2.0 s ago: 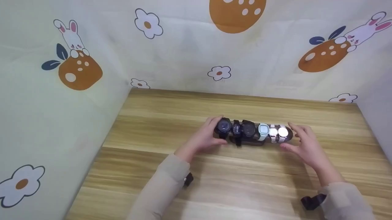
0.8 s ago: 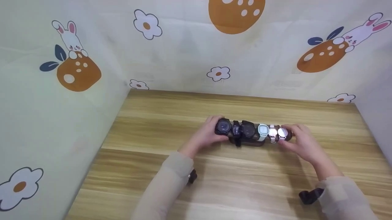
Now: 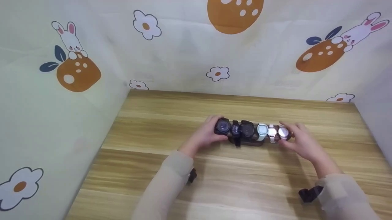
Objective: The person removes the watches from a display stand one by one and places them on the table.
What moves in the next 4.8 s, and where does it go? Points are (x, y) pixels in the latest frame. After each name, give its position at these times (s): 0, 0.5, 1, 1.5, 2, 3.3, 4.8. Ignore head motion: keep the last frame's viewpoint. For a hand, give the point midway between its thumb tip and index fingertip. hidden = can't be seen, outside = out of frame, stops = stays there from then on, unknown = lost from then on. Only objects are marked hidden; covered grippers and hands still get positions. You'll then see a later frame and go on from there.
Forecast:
round-faced watch with grey strap: (283, 133) (287, 133) (291, 135) (294, 142) (287, 151) (272, 164) (267, 164)
right hand: (278, 135) (281, 136) (285, 138) (287, 144) (282, 152) (273, 164) (272, 165)

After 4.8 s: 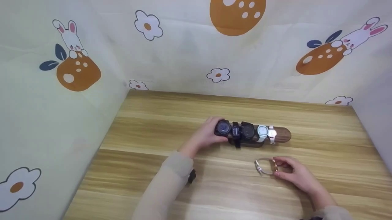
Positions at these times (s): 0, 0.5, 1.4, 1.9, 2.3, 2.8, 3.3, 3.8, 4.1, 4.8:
right hand: (272, 167) (273, 161) (279, 148) (280, 144) (278, 141) (275, 139) (271, 138) stops

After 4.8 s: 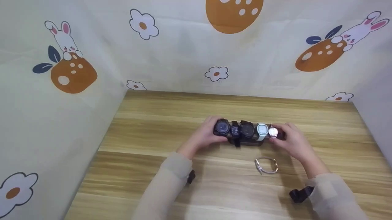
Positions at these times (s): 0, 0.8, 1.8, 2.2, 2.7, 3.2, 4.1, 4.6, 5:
rose-gold watch with white strap: (273, 132) (280, 132) (287, 134) (287, 134) (289, 135) (292, 137) (292, 146) (288, 146) (282, 146)
right hand: (269, 134) (276, 135) (284, 137) (283, 136) (285, 137) (287, 140) (290, 147) (286, 148) (279, 147)

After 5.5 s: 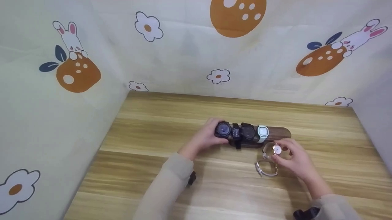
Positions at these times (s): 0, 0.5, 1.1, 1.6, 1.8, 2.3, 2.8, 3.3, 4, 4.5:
rose-gold watch with white strap: (273, 150) (263, 157) (256, 162) (250, 164) (249, 164) (247, 165) stops
right hand: (271, 152) (264, 157) (256, 162) (251, 164) (251, 164) (250, 166) (249, 169) (248, 168) (251, 166) (254, 161)

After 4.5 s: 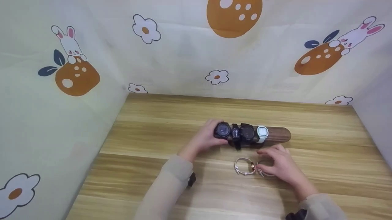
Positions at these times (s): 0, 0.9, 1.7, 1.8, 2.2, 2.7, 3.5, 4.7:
right hand: (255, 161) (261, 150) (264, 143) (264, 142) (263, 138) (261, 135) (260, 134) (265, 135)

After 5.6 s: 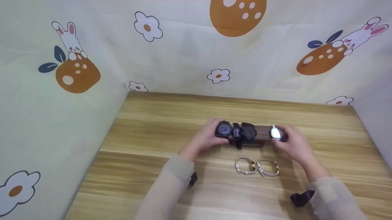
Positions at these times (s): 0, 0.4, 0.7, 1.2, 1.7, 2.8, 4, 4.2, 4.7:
pale blue square digital watch: (276, 133) (278, 133) (280, 133) (283, 134) (284, 134) (288, 136) (294, 139) (295, 141) (296, 145)
right hand: (273, 135) (275, 136) (277, 136) (280, 136) (281, 136) (284, 138) (288, 141) (289, 143) (288, 147)

